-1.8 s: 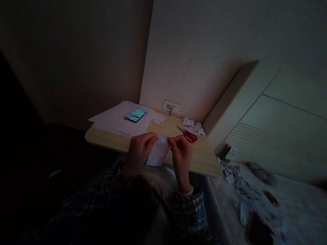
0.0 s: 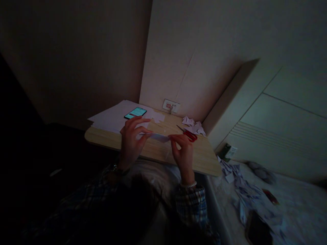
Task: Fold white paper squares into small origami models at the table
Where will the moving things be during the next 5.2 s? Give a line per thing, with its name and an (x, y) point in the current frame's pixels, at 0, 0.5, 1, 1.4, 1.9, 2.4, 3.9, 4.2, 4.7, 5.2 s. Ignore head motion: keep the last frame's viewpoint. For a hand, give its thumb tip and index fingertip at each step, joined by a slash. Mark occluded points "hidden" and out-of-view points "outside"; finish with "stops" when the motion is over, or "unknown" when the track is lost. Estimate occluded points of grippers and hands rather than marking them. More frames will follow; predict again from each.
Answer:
left hand: (149, 130)/(150, 134) (154, 134)/(155, 138) (150, 131)/(149, 134) (155, 135)/(155, 134) (159, 140)/(159, 141) (157, 141)/(157, 142) (153, 137)/(154, 139) (157, 138)/(157, 139) (159, 140)/(159, 141) (152, 136)/(153, 138)
right hand: (174, 140)/(168, 139) (167, 138)/(165, 139) (174, 138)/(174, 134) (170, 139)/(167, 140) (165, 141)/(163, 139) (167, 140)/(164, 140) (178, 140)/(178, 138) (165, 142)/(164, 141) (166, 142)/(163, 142) (177, 140)/(175, 141)

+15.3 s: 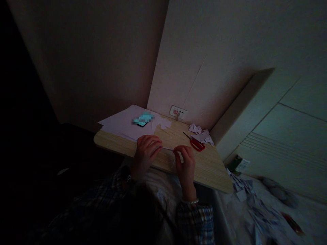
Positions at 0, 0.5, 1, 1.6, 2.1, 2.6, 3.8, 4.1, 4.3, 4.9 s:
white paper square: (168, 149) (167, 152) (167, 150) (165, 148) (170, 144) (171, 145) (171, 143) (175, 143) (175, 141) (171, 140)
left hand: (161, 147)/(162, 147) (164, 150)/(166, 150) (161, 146)/(161, 147) (157, 144)/(158, 145) (158, 148)/(163, 135) (165, 153)/(166, 138) (168, 154)/(169, 143) (168, 153)/(167, 143) (167, 152)/(167, 142) (166, 149)/(166, 142)
right hand: (176, 151)/(173, 153) (169, 154)/(166, 153) (180, 152)/(178, 153) (174, 152)/(174, 150) (181, 149)/(181, 150) (174, 151)/(178, 146) (172, 152)/(170, 150) (177, 151)/(181, 145) (177, 151)/(173, 148) (162, 156)/(165, 148)

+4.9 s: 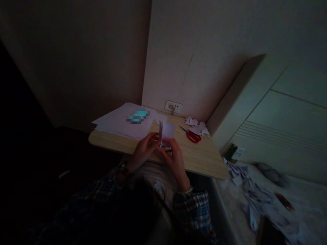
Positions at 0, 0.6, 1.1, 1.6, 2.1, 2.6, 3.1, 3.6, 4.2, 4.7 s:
white paper square: (166, 133) (167, 133) (167, 134) (173, 136) (166, 136) (164, 141) (161, 141) (164, 143) (158, 139) (161, 136)
left hand: (161, 142)/(161, 135) (163, 145)/(162, 137) (160, 142)/(164, 137) (157, 138)/(158, 134) (158, 142)/(163, 133) (156, 139)/(155, 140) (152, 135)/(152, 132) (154, 137)/(153, 134) (151, 134)/(148, 132) (155, 139)/(146, 132)
right hand: (158, 149)/(160, 141) (159, 149)/(161, 143) (167, 145)/(165, 145) (178, 143)/(176, 140) (173, 145)/(168, 142) (176, 145)/(172, 141) (173, 143)/(173, 142) (178, 143)/(176, 142) (178, 143)/(180, 137) (174, 141)/(170, 143)

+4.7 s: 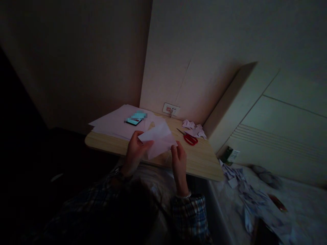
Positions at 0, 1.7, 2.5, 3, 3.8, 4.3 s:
white paper square: (158, 139) (156, 140) (163, 145) (163, 145) (161, 143) (161, 142)
left hand: (153, 141)/(144, 135) (156, 145)/(158, 138) (155, 142)/(158, 140) (156, 141)/(157, 140) stops
right hand: (172, 144)/(167, 145) (168, 151)/(161, 140) (176, 153)/(173, 143) (175, 158)/(170, 144) (173, 156)/(167, 145) (174, 152)/(170, 147)

